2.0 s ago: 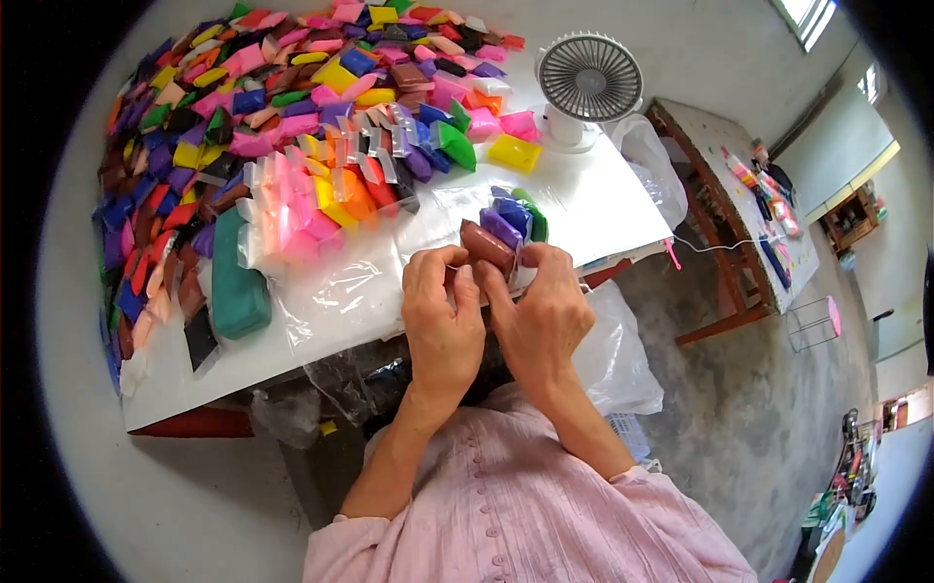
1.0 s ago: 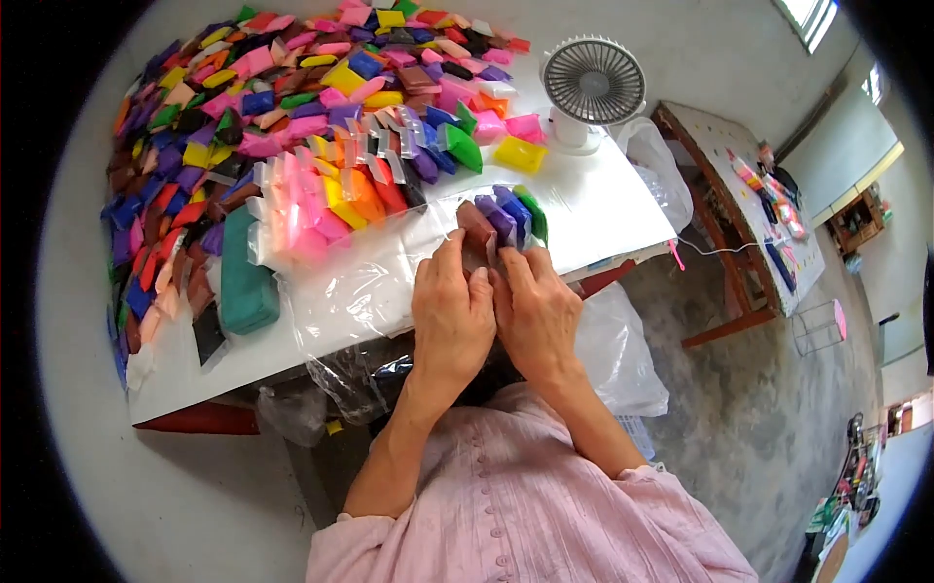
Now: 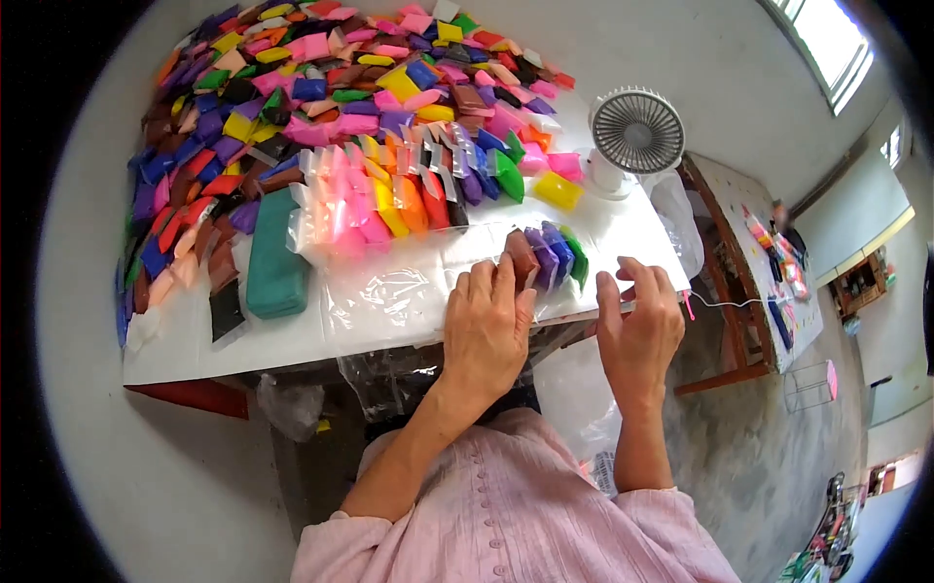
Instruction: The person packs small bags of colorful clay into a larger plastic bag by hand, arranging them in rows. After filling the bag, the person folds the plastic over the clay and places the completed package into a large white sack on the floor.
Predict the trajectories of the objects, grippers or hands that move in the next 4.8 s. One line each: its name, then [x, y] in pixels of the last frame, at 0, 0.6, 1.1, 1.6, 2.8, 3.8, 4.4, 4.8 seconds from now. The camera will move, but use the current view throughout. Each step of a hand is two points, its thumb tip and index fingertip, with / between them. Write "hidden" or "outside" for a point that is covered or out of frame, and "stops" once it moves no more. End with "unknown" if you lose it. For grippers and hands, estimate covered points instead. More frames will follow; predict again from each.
red and black clay packets: [442, 204] [434, 207] [439, 197] [468, 178] [520, 284] [495, 294] [490, 262] [491, 261]
left hand: [526, 292]/[509, 257] [514, 288]/[511, 265] [509, 287]/[509, 270] [502, 286]/[505, 258] [476, 289]/[490, 248] [470, 298]/[459, 265] [468, 297]/[464, 260] [472, 293]/[466, 253]
right hand: [598, 278]/[614, 265] [422, 183]/[474, 202] [439, 198]/[473, 200] [482, 181]/[511, 191] [533, 294]/[543, 284] [499, 314]/[533, 293] [492, 298]/[508, 297] [493, 303]/[508, 289]

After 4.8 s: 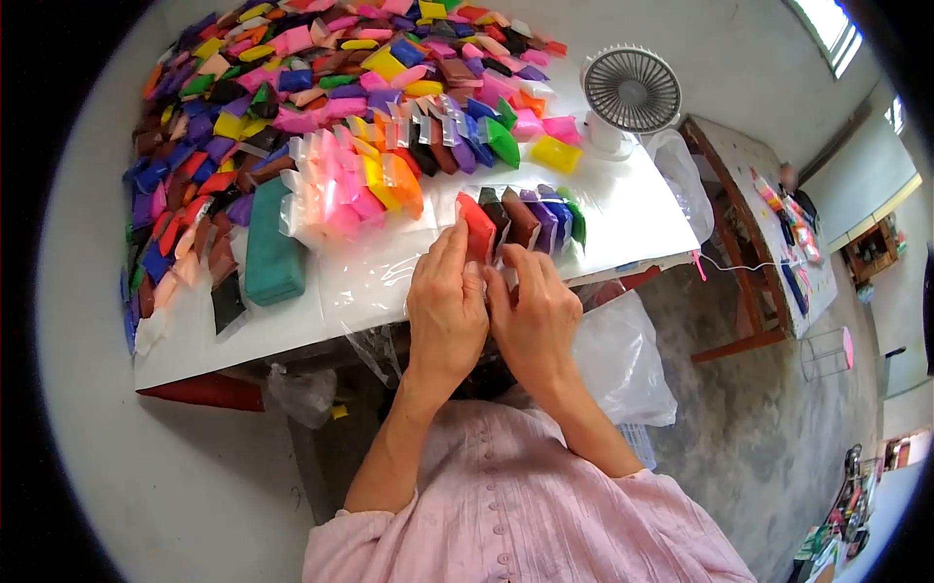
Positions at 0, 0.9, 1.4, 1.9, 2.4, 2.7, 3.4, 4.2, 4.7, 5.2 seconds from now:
yellow and orange clay packets: [393, 185] [393, 185] [387, 188] [393, 187] [438, 156] [479, 227] [461, 257] [446, 229] stops
large clear plastic bag: [404, 265] [388, 270] stops
left hand: [468, 260]/[459, 220] [488, 284]/[485, 251] [483, 282]/[475, 239] [476, 274]/[479, 245] [458, 272]/[449, 208] [459, 265]/[452, 216] [435, 272]/[415, 231] [436, 262]/[422, 232] stops
right hand: [491, 268]/[505, 253] [355, 170]/[418, 178] [373, 168]/[408, 170] [384, 174]/[411, 164] [442, 162]/[469, 162] [484, 227]/[491, 226] [474, 280]/[496, 250] [458, 279]/[468, 266] [458, 276]/[465, 259] [475, 270]/[481, 261]

